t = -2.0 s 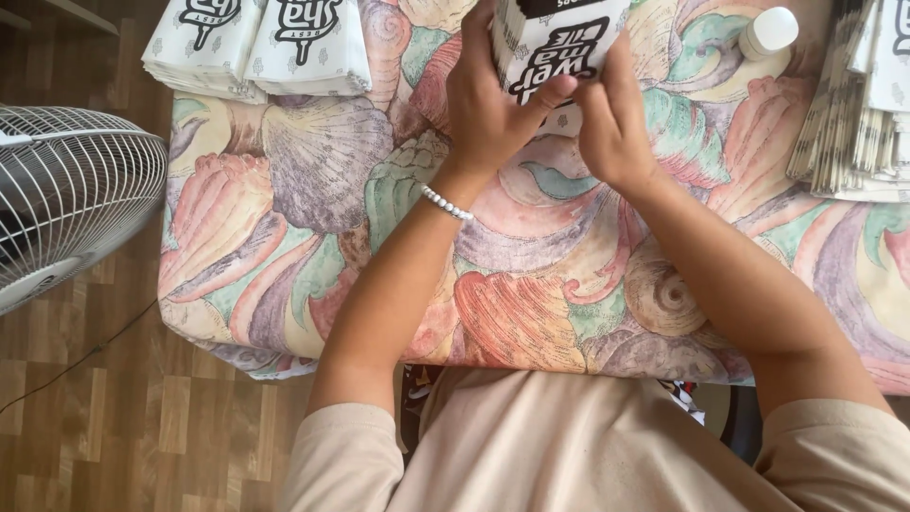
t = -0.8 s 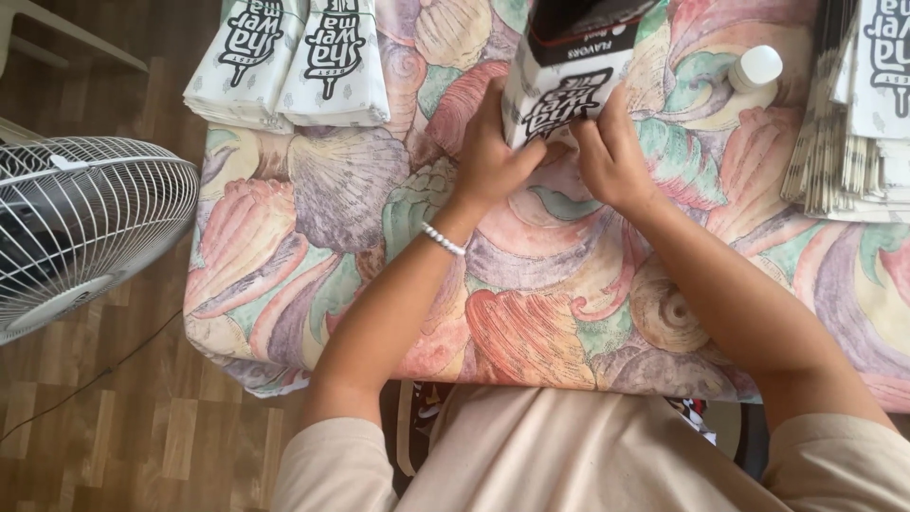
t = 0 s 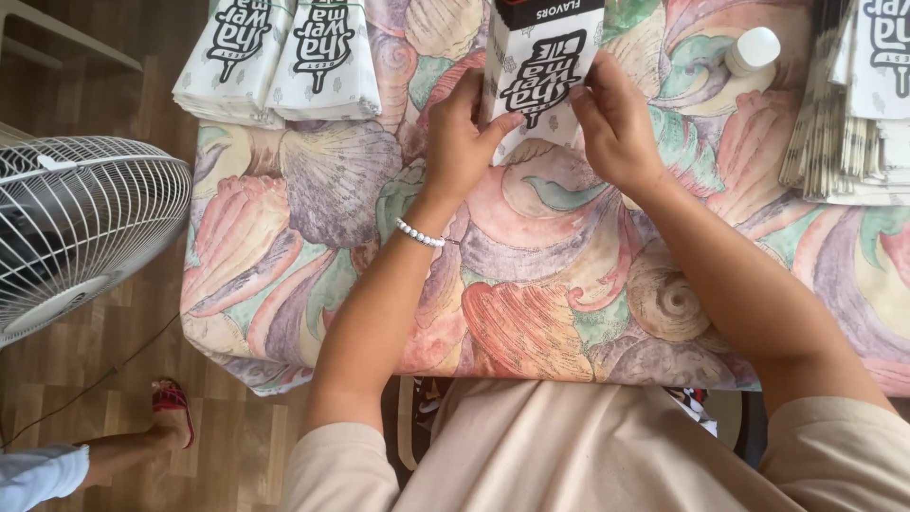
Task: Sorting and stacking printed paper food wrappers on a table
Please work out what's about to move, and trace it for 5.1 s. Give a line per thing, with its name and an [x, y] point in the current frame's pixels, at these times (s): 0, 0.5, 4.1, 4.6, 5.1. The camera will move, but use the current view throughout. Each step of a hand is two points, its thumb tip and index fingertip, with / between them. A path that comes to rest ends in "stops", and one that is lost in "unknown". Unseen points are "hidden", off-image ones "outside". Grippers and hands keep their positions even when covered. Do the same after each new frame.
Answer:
left hand: [523, 116]/[501, 97] [522, 114]/[513, 79] [575, 58]/[544, 26] [560, 93]/[531, 66] [560, 91]/[503, 28]

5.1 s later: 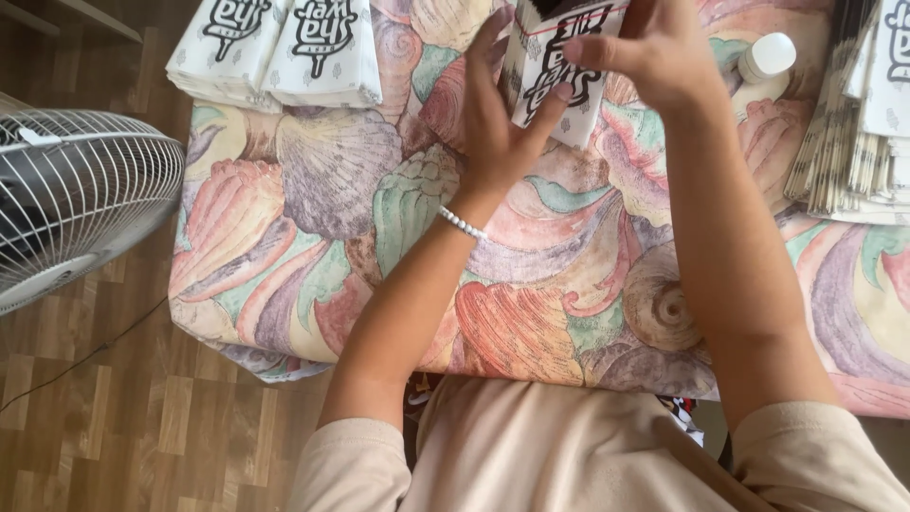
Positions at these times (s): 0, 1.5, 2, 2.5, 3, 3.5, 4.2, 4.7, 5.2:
bundle of printed paper shawarma wrappers: [560, 68] [560, 56] [559, 68] [567, 69] [567, 64] [568, 61] [338, 25] [224, 7] [243, 17]
left hand: [568, 90]/[511, 19] [557, 84]/[535, 58] [520, 37]/[515, 11] [530, 60]/[517, 24] [527, 49]/[512, 11] [524, 41]/[529, 4] unknown
right hand: [565, 53]/outside [548, 64]/[571, 43] [574, 52]/[595, 2] [598, 34]/outside [597, 36]/[588, 22] [614, 34]/[604, 32] outside [357, 2]/outside [324, 38]/outside

